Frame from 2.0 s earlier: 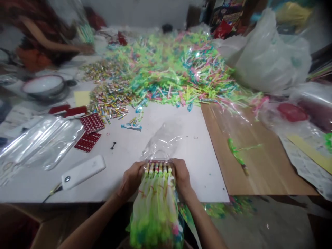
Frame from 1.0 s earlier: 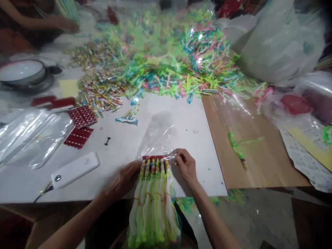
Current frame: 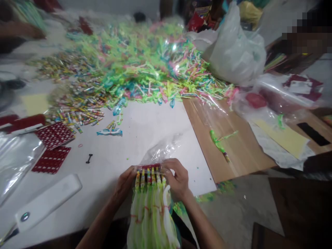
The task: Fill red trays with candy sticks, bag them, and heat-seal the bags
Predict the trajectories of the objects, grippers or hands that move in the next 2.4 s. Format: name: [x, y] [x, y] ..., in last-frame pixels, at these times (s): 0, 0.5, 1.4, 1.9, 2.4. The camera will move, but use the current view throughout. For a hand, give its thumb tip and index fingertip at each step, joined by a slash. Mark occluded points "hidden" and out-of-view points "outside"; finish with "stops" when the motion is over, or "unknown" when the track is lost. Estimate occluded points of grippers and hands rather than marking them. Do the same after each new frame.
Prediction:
red tray of green candy sticks: [151, 207] [150, 215] [151, 213] [152, 219] [148, 228]
clear plastic packaging bag: [159, 160] [157, 164] [155, 164] [153, 171] [149, 184]
left hand: [138, 168]/[143, 171] [136, 173]/[141, 176] [132, 177]/[137, 176] [135, 197]/[137, 179] [126, 210]/[129, 186]
right hand: [165, 168]/[160, 169] [166, 165]/[165, 165] [167, 170]/[164, 170] [165, 191]/[161, 186] [161, 201]/[164, 196]

